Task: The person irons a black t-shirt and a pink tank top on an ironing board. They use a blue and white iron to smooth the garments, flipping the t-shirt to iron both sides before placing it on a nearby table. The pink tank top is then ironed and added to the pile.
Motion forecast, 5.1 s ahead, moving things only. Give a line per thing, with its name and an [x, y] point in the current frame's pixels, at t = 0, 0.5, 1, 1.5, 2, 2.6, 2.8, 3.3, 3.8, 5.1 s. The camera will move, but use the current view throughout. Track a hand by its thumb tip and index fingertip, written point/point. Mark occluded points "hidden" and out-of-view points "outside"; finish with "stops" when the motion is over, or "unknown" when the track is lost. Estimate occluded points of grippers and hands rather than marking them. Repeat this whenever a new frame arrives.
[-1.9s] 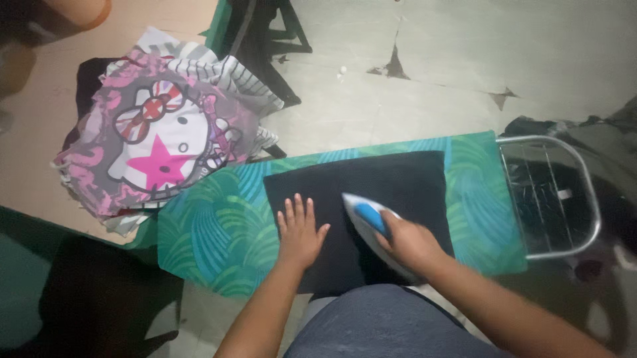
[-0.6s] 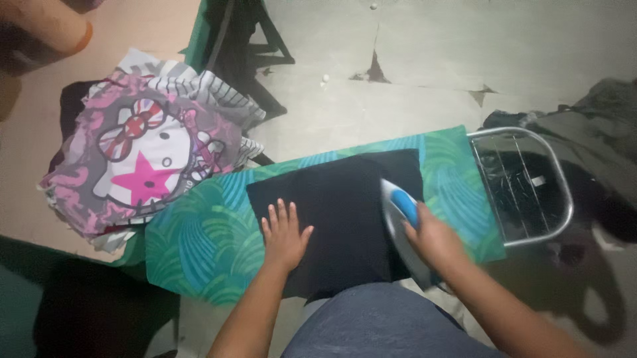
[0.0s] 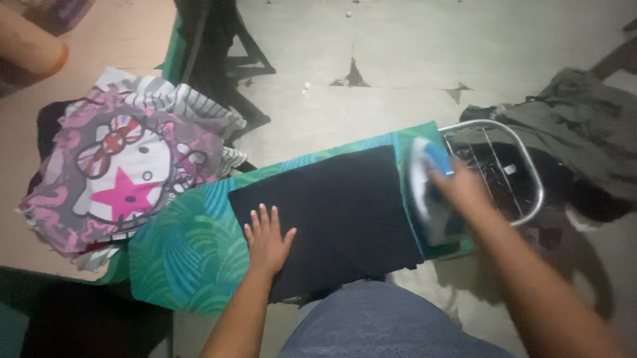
blue and white iron: [434, 189] [490, 176] [485, 179] [485, 179] [485, 179] [485, 179] [485, 179] [485, 179] [485, 179] [384, 220]
left hand: [294, 230]/[272, 208] [292, 227]/[274, 209] [253, 232]/[236, 227] [218, 180]/[210, 173] [245, 164]/[233, 166] [251, 181]/[244, 183] [251, 207]/[247, 217] [248, 274]/[241, 264] [238, 273]/[230, 268] [291, 263]/[267, 243]
right hand: [431, 172]/[449, 165] [487, 166]/[500, 153] [400, 196]/[416, 184] [400, 147]/[405, 143] [386, 135]/[394, 119] [386, 161]/[395, 159] [400, 195]/[408, 188] [424, 224]/[436, 211] [443, 216]/[449, 212] [386, 222]/[401, 205]

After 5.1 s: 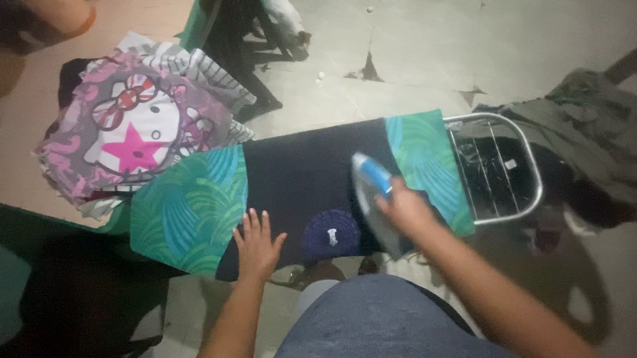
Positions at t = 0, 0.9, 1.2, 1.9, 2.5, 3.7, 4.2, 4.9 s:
blue and white iron: [378, 199] [383, 194] [341, 204] [295, 212] [284, 199] [383, 204] [391, 198] [403, 196]
left hand: [283, 233]/[262, 211] [283, 236]/[262, 214] [277, 236]/[255, 219] [269, 241]/[245, 224] [264, 245]/[238, 229] [307, 215]/[295, 187] stops
right hand: [380, 199]/[396, 185] [381, 191]/[394, 177] [345, 205]/[355, 187] [295, 212]/[300, 191] [283, 199]/[287, 178] [379, 200]/[396, 186] [388, 196]/[403, 190] [399, 192]/[419, 183]

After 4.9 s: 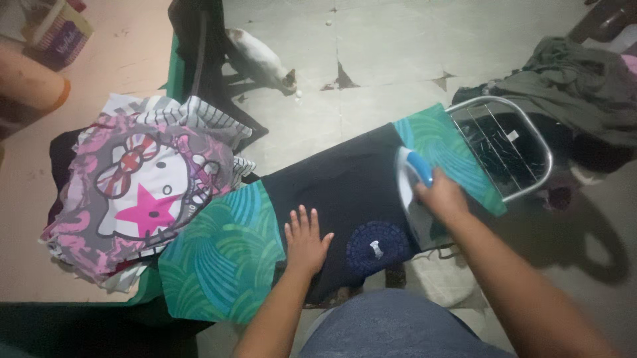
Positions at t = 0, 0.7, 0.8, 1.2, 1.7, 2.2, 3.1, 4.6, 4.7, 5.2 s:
blue and white iron: [420, 191] [409, 190] [391, 204] [419, 182] [480, 166] [494, 148] [500, 154] [492, 144] [488, 146] [407, 163]
black printed t-shirt: [348, 209] [348, 209] [348, 209] [348, 209] [348, 209] [348, 209] [348, 214] [350, 192] stops
left hand: [331, 235]/[312, 210] [331, 232]/[311, 208] [330, 234]/[310, 209] [333, 236]/[313, 210] [350, 222]/[338, 204] [347, 234]/[336, 217] [278, 230]/[271, 233] [321, 238]/[298, 219] [321, 237]/[299, 219] [324, 245]/[303, 225]
right hand: [417, 188]/[433, 175] [409, 193]/[421, 177] [394, 206]/[405, 189] [417, 177]/[431, 171] [479, 161]/[490, 149] [501, 144]/[512, 125] [408, 178]/[414, 175] [489, 156]/[509, 124] [496, 154]/[507, 135] [409, 165]/[419, 142]

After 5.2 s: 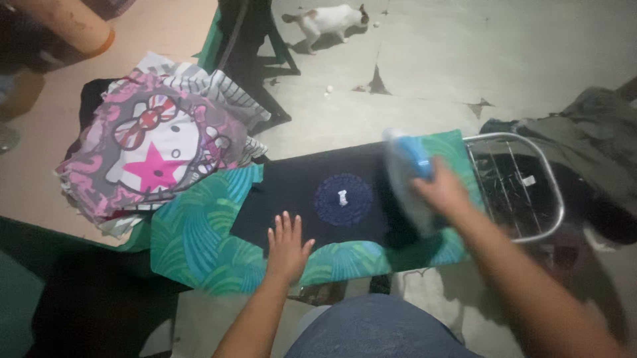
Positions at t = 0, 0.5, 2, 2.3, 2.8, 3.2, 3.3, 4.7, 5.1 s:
blue and white iron: [413, 179] [330, 220] [347, 199] [390, 188] [530, 178] [519, 178] [518, 172] hidden hidden
black printed t-shirt: [340, 197] [340, 197] [340, 197] [340, 197] [340, 197] [340, 197] [340, 197] [299, 133] [212, 122]
left hand: [312, 241]/[296, 216] [257, 239]/[250, 220] [311, 221]/[300, 193] [308, 219]/[297, 192] [326, 212]/[320, 194] [287, 258]/[282, 242] [288, 263]/[286, 245] [196, 149]/[192, 143] [99, 144]/[93, 133]
right hand: [413, 182]/[429, 161] [330, 229]/[329, 212] [343, 191]/[357, 187] [387, 175]/[405, 173] [534, 184]/[554, 173] [520, 181]/[538, 169] [515, 181]/[536, 163] [378, 56]/[373, 49] [280, 38]/[276, 34]

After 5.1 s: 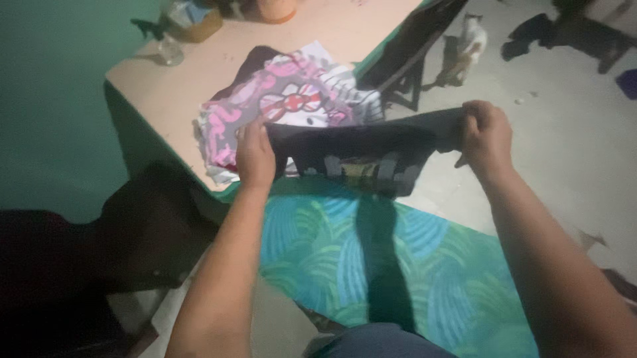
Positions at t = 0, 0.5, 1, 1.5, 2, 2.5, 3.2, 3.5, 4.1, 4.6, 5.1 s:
black printed t-shirt: [358, 154] [320, 125] [282, 122] [284, 128] [287, 121] [287, 121] [287, 121] [281, 116] [284, 122] [287, 123] [285, 131]
left hand: [263, 128]/[264, 117] [225, 138]/[231, 131] [206, 143]/[200, 123] [221, 147]/[215, 134] [254, 137]/[234, 127] [257, 135]/[238, 125] [262, 180]/[259, 175] [264, 171]/[255, 177] [261, 167]/[237, 168] [261, 173]/[248, 176] [272, 181]/[242, 179]
right hand: [472, 119]/[467, 112] [413, 59]/[408, 45] [318, 30]/[315, 22] [296, 64]/[291, 44] [282, 119]/[291, 98] [290, 120]/[297, 99] [299, 153]/[299, 132] [304, 159]/[305, 142] [286, 168]/[276, 146] [297, 173]/[283, 152] [313, 177]/[302, 151]

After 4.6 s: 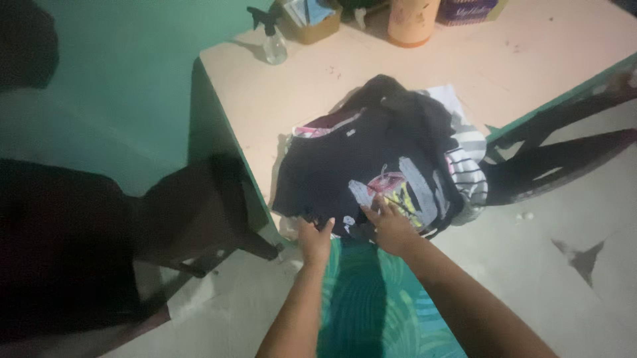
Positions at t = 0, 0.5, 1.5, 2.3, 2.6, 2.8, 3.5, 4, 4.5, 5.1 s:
black printed t-shirt: [370, 164] [357, 168] stops
left hand: [333, 221]/[316, 217] [343, 236]/[309, 221] [409, 279]/[406, 248] outside outside outside outside outside outside outside
right hand: [373, 235]/[363, 204] [392, 248]/[388, 213] [477, 334]/[505, 299] outside outside outside outside outside unknown

